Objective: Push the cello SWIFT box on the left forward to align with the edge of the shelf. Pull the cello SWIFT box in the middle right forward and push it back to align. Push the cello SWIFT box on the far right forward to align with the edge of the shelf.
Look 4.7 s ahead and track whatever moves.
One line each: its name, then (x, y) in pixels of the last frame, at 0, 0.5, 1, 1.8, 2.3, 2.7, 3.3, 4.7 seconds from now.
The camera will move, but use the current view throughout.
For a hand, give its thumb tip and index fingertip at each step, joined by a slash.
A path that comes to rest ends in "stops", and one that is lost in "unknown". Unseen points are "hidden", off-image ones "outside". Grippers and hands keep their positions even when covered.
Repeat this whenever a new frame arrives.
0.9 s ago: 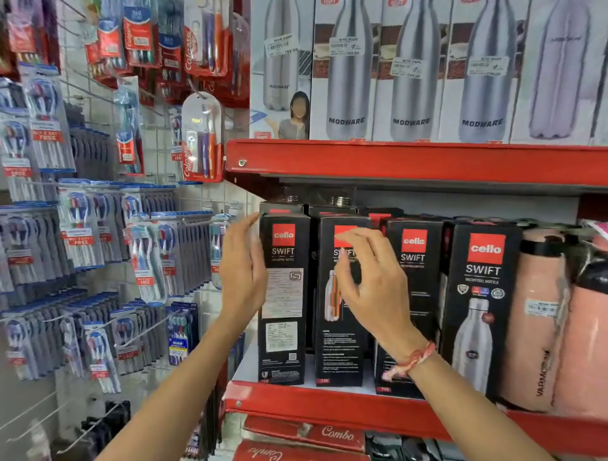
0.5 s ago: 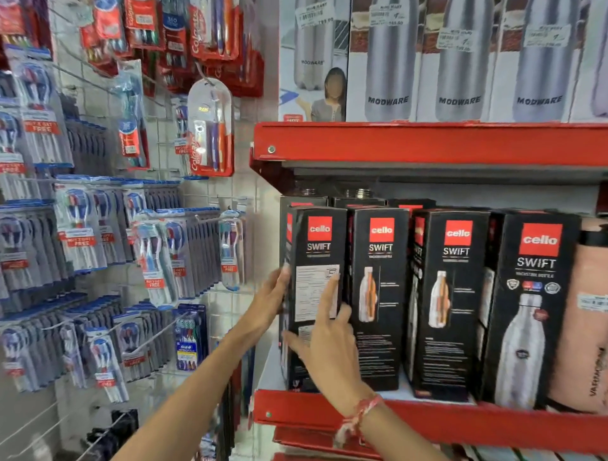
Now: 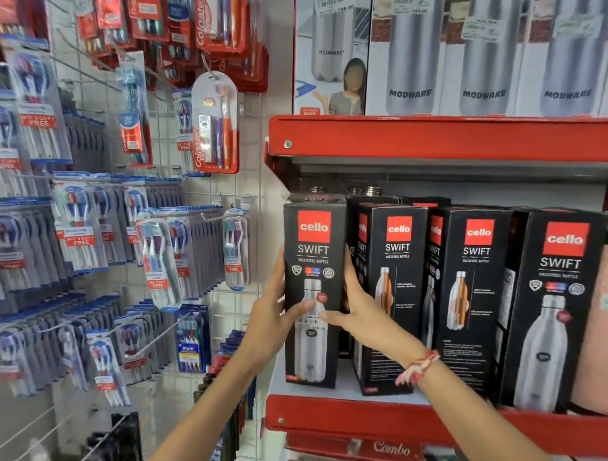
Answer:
black cello SWIFT bottle box: (391, 298) (391, 298) (398, 282) (387, 299) stops
black cello SWIFT bottle box: (465, 302) (465, 302) (465, 302) (465, 302) (462, 301) (471, 287) (457, 300) (458, 299)
left hand: (312, 302)/(283, 247) (308, 302)/(282, 257) (367, 285)/(342, 242) (386, 325)/(352, 265) (410, 303)/(399, 267) (490, 340)/(424, 273) (451, 329)/(431, 268) (294, 339)/(299, 311)
right hand: (318, 314)/(343, 245) (373, 287)/(398, 253) (387, 291)/(448, 230) (404, 307)/(420, 248) (435, 308)/(509, 265) (490, 297)/(534, 230) (470, 302)/(490, 248) (375, 341)/(373, 313)

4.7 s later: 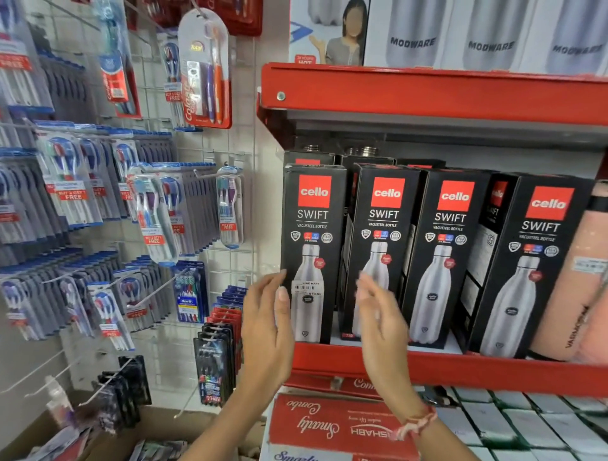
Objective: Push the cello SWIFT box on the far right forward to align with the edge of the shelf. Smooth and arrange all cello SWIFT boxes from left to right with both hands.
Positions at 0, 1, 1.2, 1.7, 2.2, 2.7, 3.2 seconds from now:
left hand: (284, 290)/(290, 266) (365, 303)/(354, 284) (401, 301)/(396, 287) (440, 299)/(404, 288) (466, 313)/(442, 295) (532, 305)/(484, 295) (512, 314)/(477, 304)
right hand: (360, 293)/(360, 269) (400, 318)/(402, 283) (450, 307)/(452, 283) (454, 307)/(466, 278) (501, 318)/(493, 294) (524, 322)/(546, 296) (529, 322)/(539, 296)

